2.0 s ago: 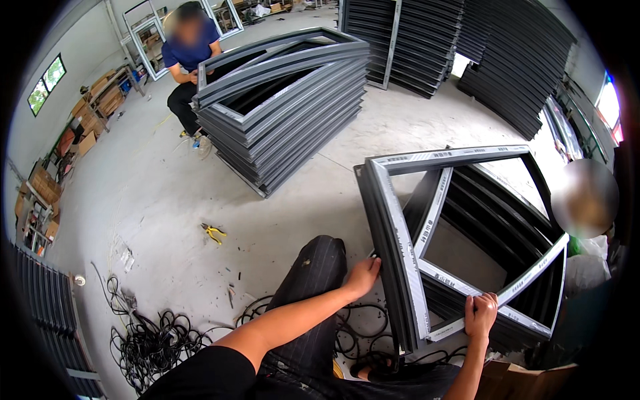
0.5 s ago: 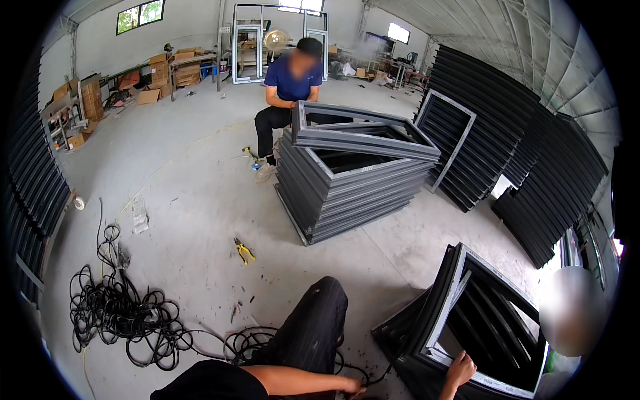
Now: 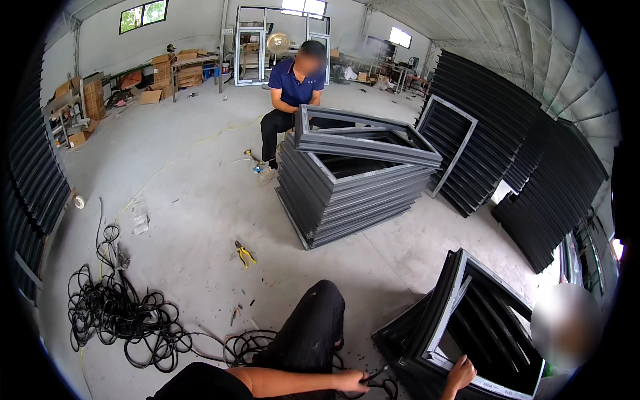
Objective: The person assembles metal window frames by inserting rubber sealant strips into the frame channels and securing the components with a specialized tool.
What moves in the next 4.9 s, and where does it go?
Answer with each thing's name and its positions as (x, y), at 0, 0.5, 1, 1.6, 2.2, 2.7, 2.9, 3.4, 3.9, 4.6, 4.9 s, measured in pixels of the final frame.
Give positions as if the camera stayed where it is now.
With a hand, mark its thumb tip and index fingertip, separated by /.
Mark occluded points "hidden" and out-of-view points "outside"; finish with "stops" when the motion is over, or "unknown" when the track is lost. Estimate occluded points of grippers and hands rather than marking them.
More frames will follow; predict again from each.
dark metal window frame with white tape: (488, 330) (488, 335) (470, 332) (472, 332) (478, 332) (481, 337) stops
black rubber seal strip: (375, 375) (386, 371) (387, 369) (388, 369) (390, 370) (383, 372) (383, 373) (390, 375) (390, 373) (394, 360) (396, 356)
left hand: (370, 390)/(365, 385) (385, 366)/(386, 375) (386, 367)/(386, 375) (387, 363)/(387, 370) (389, 364)/(389, 370) (387, 365)/(388, 371) (387, 365)/(387, 371) (387, 368)/(386, 375) (390, 369)/(387, 376) (392, 367)/(390, 372) (393, 366)/(391, 370)
right hand: (467, 357)/(465, 363) (468, 357)/(465, 363) (465, 361)/(461, 368) (464, 361)/(460, 368) (464, 363)/(462, 367) (464, 360)/(459, 369) (464, 359)/(459, 368) (465, 361)/(461, 367) (459, 367)/(463, 364) outside (430, 394)/(415, 387)

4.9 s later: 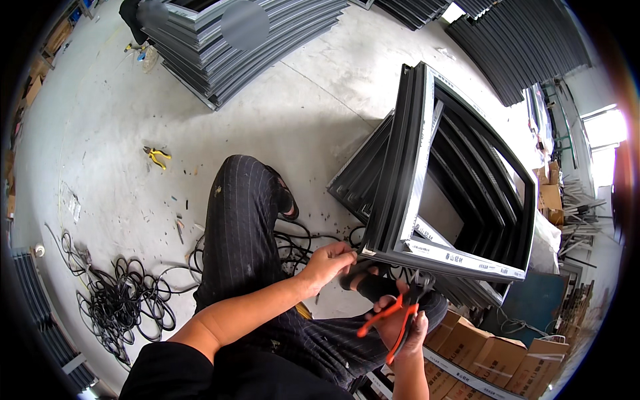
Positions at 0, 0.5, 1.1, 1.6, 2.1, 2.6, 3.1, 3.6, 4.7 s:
black rubber seal strip: (353, 248) (353, 249) (350, 244) (350, 243) (348, 240) (350, 255) (352, 259) (349, 261) (368, 251)
orange-handled cutters: (400, 312) (370, 284) (369, 280) (370, 278) (383, 305) (328, 367) stops
left hand: (355, 255)/(354, 261) (350, 254)/(345, 257) (347, 252)/(344, 249) (344, 253)/(343, 248) (344, 249)/(340, 248) (350, 254)/(351, 255) (356, 220)/(351, 222) (364, 215)/(358, 222) (356, 237)/(351, 242)
right hand: (412, 313)/(391, 289) (356, 291)/(362, 274) (354, 289)/(362, 266) (357, 289)/(363, 264) (376, 316)/(383, 299) (336, 364)/(347, 345) (350, 282)/(353, 274) (352, 282)/(346, 277) (385, 263)/(387, 261)

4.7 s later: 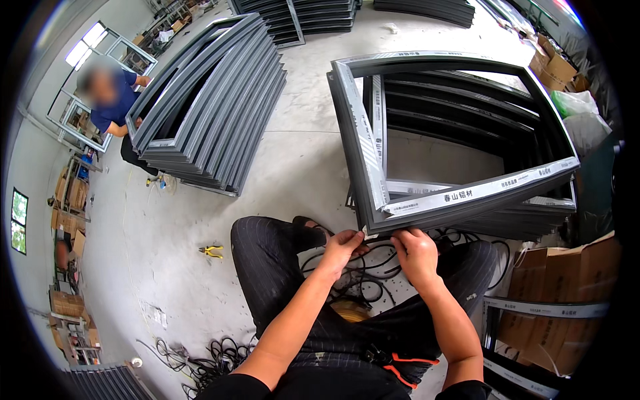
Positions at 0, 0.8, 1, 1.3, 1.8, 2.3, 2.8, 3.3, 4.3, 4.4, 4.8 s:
dark metal window frame with white tape: (450, 132) (451, 133) (453, 132) (453, 127) (449, 120) (450, 118) (450, 118) (449, 118) (450, 118) (450, 118) (455, 121)
black rubber seal strip: (378, 238) (380, 238) (384, 238) (383, 239) (386, 238) (388, 238) stops
left hand: (362, 232)/(365, 238) (371, 238)/(370, 243) (375, 240)/(374, 243) (377, 238)/(377, 241) (377, 232)/(383, 238) (379, 232)/(384, 239) (385, 237)/(389, 238) (383, 236)/(389, 242) (384, 236)/(395, 244) (384, 236)/(394, 245) (381, 235)/(390, 242)

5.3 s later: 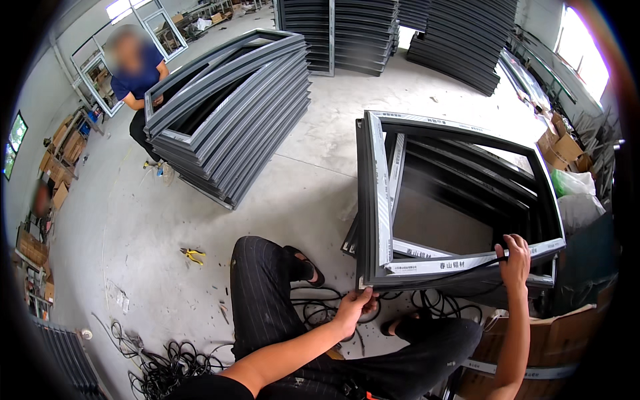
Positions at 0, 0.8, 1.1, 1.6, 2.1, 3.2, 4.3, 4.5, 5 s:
dark metal window frame with white tape: (460, 195) (425, 172) (427, 176) (432, 181) (433, 185) stops
black rubber seal strip: (440, 277) (361, 197) (372, 217) (404, 263) (411, 273) (410, 275) (403, 257) stops
left hand: (370, 289)/(374, 296) (300, 164)/(303, 169) (302, 161)/(306, 165) (306, 164)/(307, 168) (333, 190)/(332, 197) (316, 176)/(318, 181) (323, 175)/(323, 181) (329, 182)/(328, 188) (345, 194)/(344, 202)
right hand: (503, 248)/(509, 245) (409, 218)/(413, 212) (453, 271)/(451, 247) (511, 314)/(515, 306) (510, 313)/(513, 305) (528, 373)/(504, 395) (509, 337)/(505, 342) (502, 333)/(501, 338) (501, 336)/(500, 339)

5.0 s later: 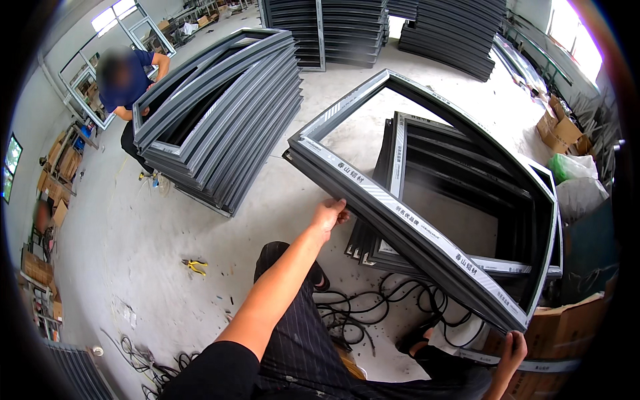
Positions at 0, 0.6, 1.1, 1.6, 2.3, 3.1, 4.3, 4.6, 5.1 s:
dark metal window frame with white tape: (435, 187) (438, 187) (448, 185) (453, 192) (465, 195) (470, 203) (469, 200) (472, 202) (461, 197)
black rubber seal strip: (410, 262) (412, 260) (415, 264) (414, 263) (427, 272) (431, 278) (454, 299) (473, 307) (475, 318)
left hand: (345, 197)/(345, 206) (359, 209)/(354, 216) (373, 225)/(365, 226) (345, 209)/(340, 205) (389, 254)/(395, 244) (388, 263)/(401, 252) (430, 269)/(428, 281) (454, 290)/(453, 303) (466, 310)/(462, 308)
right hand: (512, 335)/(511, 338) (507, 332)/(509, 332) (503, 329)/(506, 328) (498, 334)/(502, 334) (504, 328)/(508, 328) (497, 335)/(501, 335) (498, 348)/(504, 347) (501, 343)/(508, 343) (516, 331)/(521, 326)

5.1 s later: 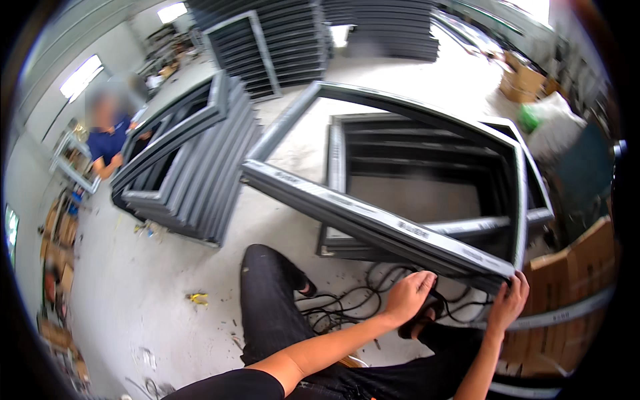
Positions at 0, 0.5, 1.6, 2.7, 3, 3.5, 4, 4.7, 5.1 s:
dark metal window frame with white tape: (395, 170) (381, 169) (403, 179) (401, 174) (395, 183) (414, 183) (417, 177) (416, 186) (415, 187)
black rubber seal strip: (450, 283) (429, 264) (343, 282) (335, 268) (341, 286) (365, 313) (340, 316) (349, 334) (346, 335)
left hand: (433, 276)/(431, 276) (396, 215)/(390, 208) (329, 202)/(323, 197) (332, 197)/(326, 203) (323, 269)/(321, 274) (343, 241)/(350, 248) (341, 235)/(345, 243) (344, 274)/(350, 282) (345, 286)/(349, 293)
right hand: (507, 285)/(512, 279) (486, 265)/(492, 262) (352, 321)/(366, 294) (341, 300)/(355, 265) (350, 313)/(365, 279) (385, 361)/(384, 347) (347, 371)/(348, 359) (357, 368)/(363, 358) (350, 367)/(356, 358)

